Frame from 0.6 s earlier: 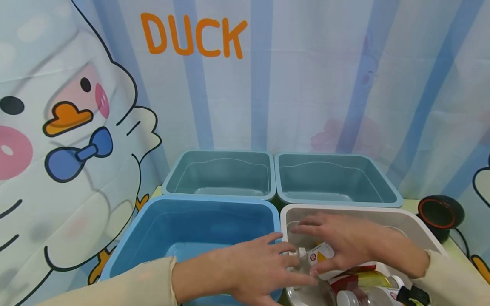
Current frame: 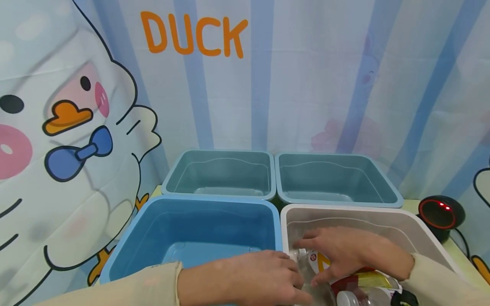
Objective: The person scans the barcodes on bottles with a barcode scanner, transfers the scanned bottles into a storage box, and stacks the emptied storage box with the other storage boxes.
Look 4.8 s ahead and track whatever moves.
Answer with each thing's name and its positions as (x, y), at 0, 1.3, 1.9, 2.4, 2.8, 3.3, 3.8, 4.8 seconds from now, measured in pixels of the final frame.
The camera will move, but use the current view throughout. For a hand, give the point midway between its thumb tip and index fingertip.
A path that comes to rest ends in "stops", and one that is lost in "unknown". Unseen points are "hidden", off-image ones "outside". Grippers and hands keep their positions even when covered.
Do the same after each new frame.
clear bottle with white label and yellow V: (323, 260) (323, 260) (325, 248) (343, 223) (348, 202) (367, 181) (386, 171) (416, 169)
left hand: (296, 298) outside stops
right hand: (296, 257) (308, 257) (306, 240) (313, 215) (326, 184) (352, 162) (370, 154) (398, 147)

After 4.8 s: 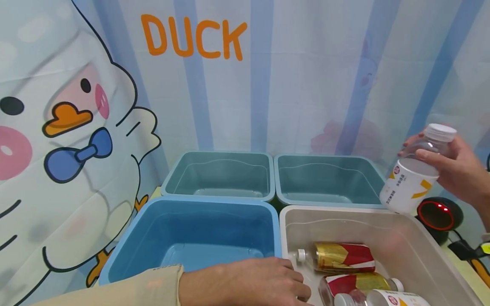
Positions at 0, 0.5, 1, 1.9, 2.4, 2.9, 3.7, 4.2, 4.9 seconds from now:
clear bottle with white label and yellow V: (414, 170) (427, 169) (437, 173) (438, 190) (440, 201) (439, 207) (442, 209) (444, 208) (440, 194)
right hand: (396, 147) (406, 142) (414, 145) (419, 163) (418, 174) (416, 180) (415, 181) (416, 179) (408, 166)

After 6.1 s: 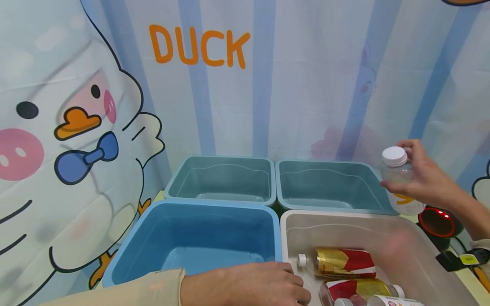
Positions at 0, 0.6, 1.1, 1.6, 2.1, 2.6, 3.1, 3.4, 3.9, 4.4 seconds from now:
clear bottle with white label and yellow V: (403, 183) (379, 174) (352, 176) (335, 180) (327, 180) (325, 183) (294, 197) stops
right hand: (375, 165) (349, 166) (327, 173) (314, 179) (308, 181) (306, 182) (306, 183) (305, 182) (307, 182) (309, 184)

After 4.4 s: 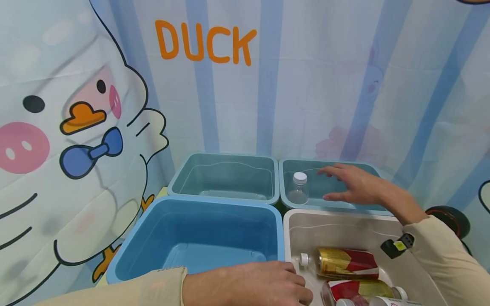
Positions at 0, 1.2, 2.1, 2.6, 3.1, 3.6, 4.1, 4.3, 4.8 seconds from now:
clear bottle with white label and yellow V: (383, 303) (383, 303) (383, 303) (383, 303) (383, 303) (373, 303) (371, 304) (369, 302) (370, 298)
right hand: (313, 184) (317, 205) (336, 242) (345, 262) (351, 286) (351, 292) (352, 293) (350, 286) (343, 275)

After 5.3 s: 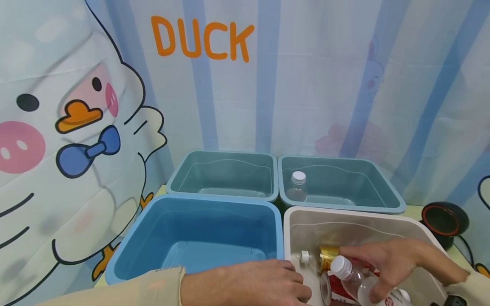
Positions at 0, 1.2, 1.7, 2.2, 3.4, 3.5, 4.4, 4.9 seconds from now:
clear bottle with white label and yellow V: (369, 288) (370, 255) (368, 230) (377, 219) (403, 189) (406, 187) (422, 175) (434, 173)
right hand: (344, 268) (337, 228) (345, 210) (350, 195) (382, 160) (384, 158) (404, 149) (414, 146)

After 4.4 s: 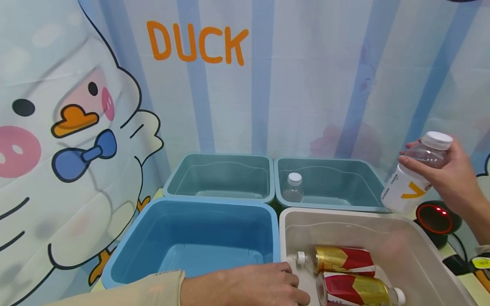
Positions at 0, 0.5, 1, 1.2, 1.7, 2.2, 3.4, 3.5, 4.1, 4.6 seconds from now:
clear bottle with white label and yellow V: (413, 174) (425, 172) (431, 176) (435, 179) (437, 189) (439, 198) (441, 207) (443, 206) (445, 209) (442, 212)
right hand: (396, 149) (406, 146) (417, 149) (421, 151) (425, 161) (432, 170) (438, 177) (441, 177) (442, 180) (436, 186)

